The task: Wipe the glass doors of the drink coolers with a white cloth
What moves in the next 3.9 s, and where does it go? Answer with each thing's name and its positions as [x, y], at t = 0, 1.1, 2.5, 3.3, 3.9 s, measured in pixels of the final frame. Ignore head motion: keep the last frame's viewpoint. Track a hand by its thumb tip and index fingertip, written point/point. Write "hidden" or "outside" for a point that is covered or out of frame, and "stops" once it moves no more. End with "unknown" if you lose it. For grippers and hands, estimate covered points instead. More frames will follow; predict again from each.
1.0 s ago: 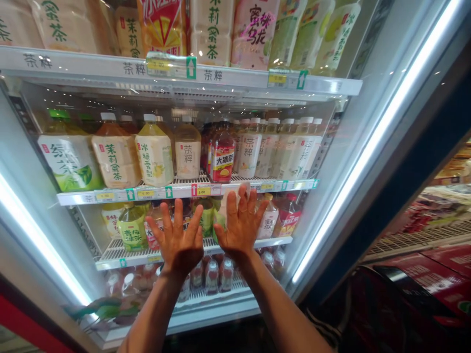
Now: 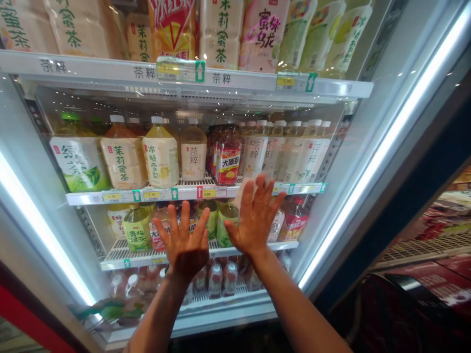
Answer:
white cloth: [247, 194] [236, 207] [324, 182] [242, 247] [232, 240]
right hand: [222, 221]/[248, 188] [219, 225]/[230, 202] [284, 206]/[320, 179] [231, 260]/[237, 234] [224, 269]/[220, 235]

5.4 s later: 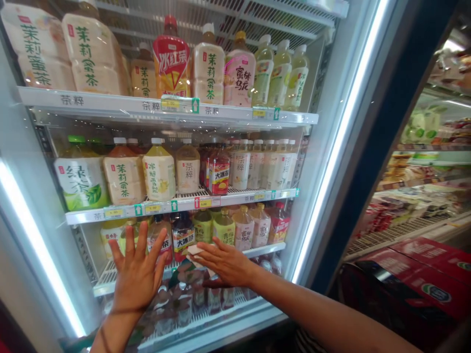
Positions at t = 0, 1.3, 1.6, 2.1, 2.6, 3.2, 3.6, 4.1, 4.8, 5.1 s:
white cloth: [199, 254] [201, 191] [179, 259] [168, 263] [164, 262] [193, 260] [223, 216] [256, 192] [255, 244] [270, 172]
left hand: [168, 254]/[166, 231] [158, 260]/[146, 231] [150, 262]/[139, 234] [145, 269]/[128, 237] [140, 269]/[124, 239] [175, 267]/[167, 237] unknown
right hand: [201, 282]/[190, 253] [182, 236]/[186, 195] [179, 286]/[170, 254] [173, 290]/[160, 259] [173, 290]/[160, 257] [203, 286]/[189, 260] [216, 250]/[215, 217] [235, 226]/[247, 191] [249, 263]/[247, 240] [240, 209]/[257, 174]

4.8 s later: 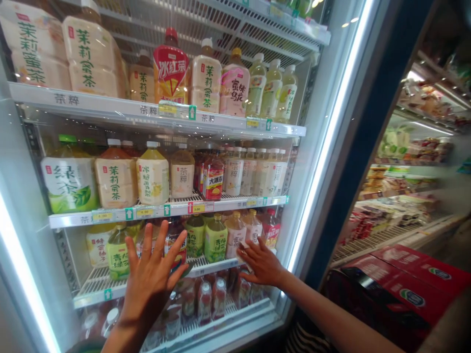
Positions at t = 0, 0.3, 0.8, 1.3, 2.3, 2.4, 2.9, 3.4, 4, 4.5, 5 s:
white cloth: [247, 250] [262, 179] [214, 175] [180, 215] [168, 248] [176, 208] [154, 221] [146, 238] [177, 234] [204, 238] [229, 230]
left hand: [188, 262]/[185, 233] [187, 257]/[181, 227] [174, 251]/[162, 222] [164, 254]/[153, 223] [161, 257]/[151, 227] [156, 256]/[143, 225] [142, 254]/[127, 224] [141, 255]/[126, 225] [156, 255]/[135, 222] [199, 257]/[194, 225] [211, 257]/[209, 226]
right hand: [241, 270]/[239, 246] [233, 215]/[250, 181] [201, 222]/[203, 182] [181, 255]/[172, 218] [182, 276]/[163, 243] [179, 248]/[163, 211] [166, 260]/[143, 223] [161, 275]/[140, 236] [196, 263]/[174, 234] [215, 264]/[198, 234] [230, 258]/[222, 227]

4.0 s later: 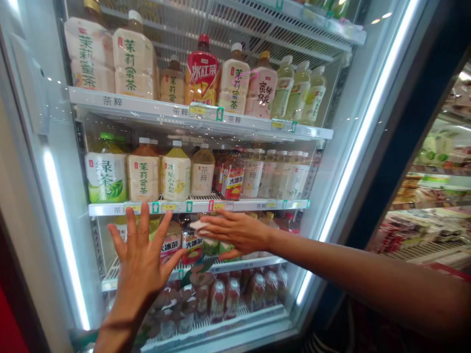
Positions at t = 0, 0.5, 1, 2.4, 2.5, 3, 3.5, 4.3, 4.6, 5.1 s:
white cloth: [202, 228] [227, 234] [252, 229] [241, 142] [218, 187] [184, 172] [209, 166] [250, 154] [256, 157] [248, 189]
left hand: [184, 246]/[170, 212] [223, 251]/[223, 220] [233, 253]/[234, 222] [208, 240]/[205, 212] [204, 241]/[200, 212] [184, 242]/[171, 217] [202, 182]/[214, 151] [250, 199]/[270, 156] [261, 202]/[276, 153] [254, 227]/[268, 180]
right hand: [219, 258]/[200, 228] [237, 260]/[222, 229] [252, 256]/[246, 224] [220, 185]/[237, 137] [212, 229]/[212, 188] [171, 207]/[171, 161] [252, 184]/[274, 141] [270, 187]/[287, 152] stops

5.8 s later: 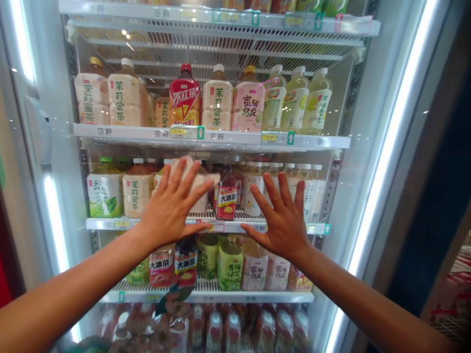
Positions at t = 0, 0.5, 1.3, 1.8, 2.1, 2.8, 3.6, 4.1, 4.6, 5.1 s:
white cloth: [194, 180] [179, 189] [181, 253] [158, 251] [133, 195] [188, 249] [246, 220] [256, 224] [213, 210] [174, 179]
left hand: [212, 239]/[217, 191] [205, 243]/[205, 196] [187, 291]/[195, 245] [170, 287]/[173, 244] [167, 242]/[154, 198] [199, 290]/[212, 245] [251, 273]/[269, 224] [257, 276]/[276, 228] [217, 254]/[234, 206] [192, 230]/[194, 178]

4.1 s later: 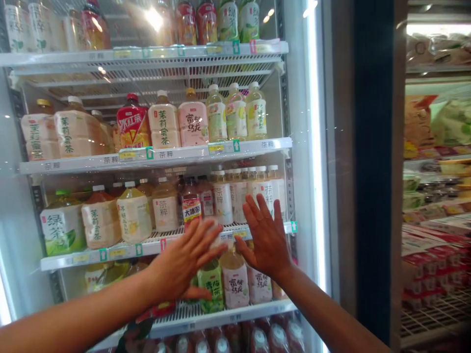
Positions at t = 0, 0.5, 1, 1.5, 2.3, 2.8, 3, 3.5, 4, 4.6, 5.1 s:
white cloth: [208, 238] [160, 231] [115, 207] [127, 221] [96, 163] [109, 173] [127, 215] [127, 225] [113, 203] [71, 156] [56, 152]
left hand: [212, 295]/[225, 239] [168, 278]/[176, 224] [140, 256]/[130, 203] [147, 258]/[140, 203] [140, 215]/[118, 165] [145, 221]/[128, 169] [143, 264]/[144, 211] [139, 271]/[142, 221] [140, 249]/[134, 202] [115, 201]/[93, 157] [108, 196]/[79, 152]
right hand: [236, 234]/[246, 206] [236, 235]/[241, 208] [170, 202]/[156, 165] [159, 199]/[146, 160] [163, 196]/[150, 161] [164, 196]/[151, 161] [163, 196]/[152, 159] [162, 196]/[156, 159] [163, 196]/[152, 159] stops

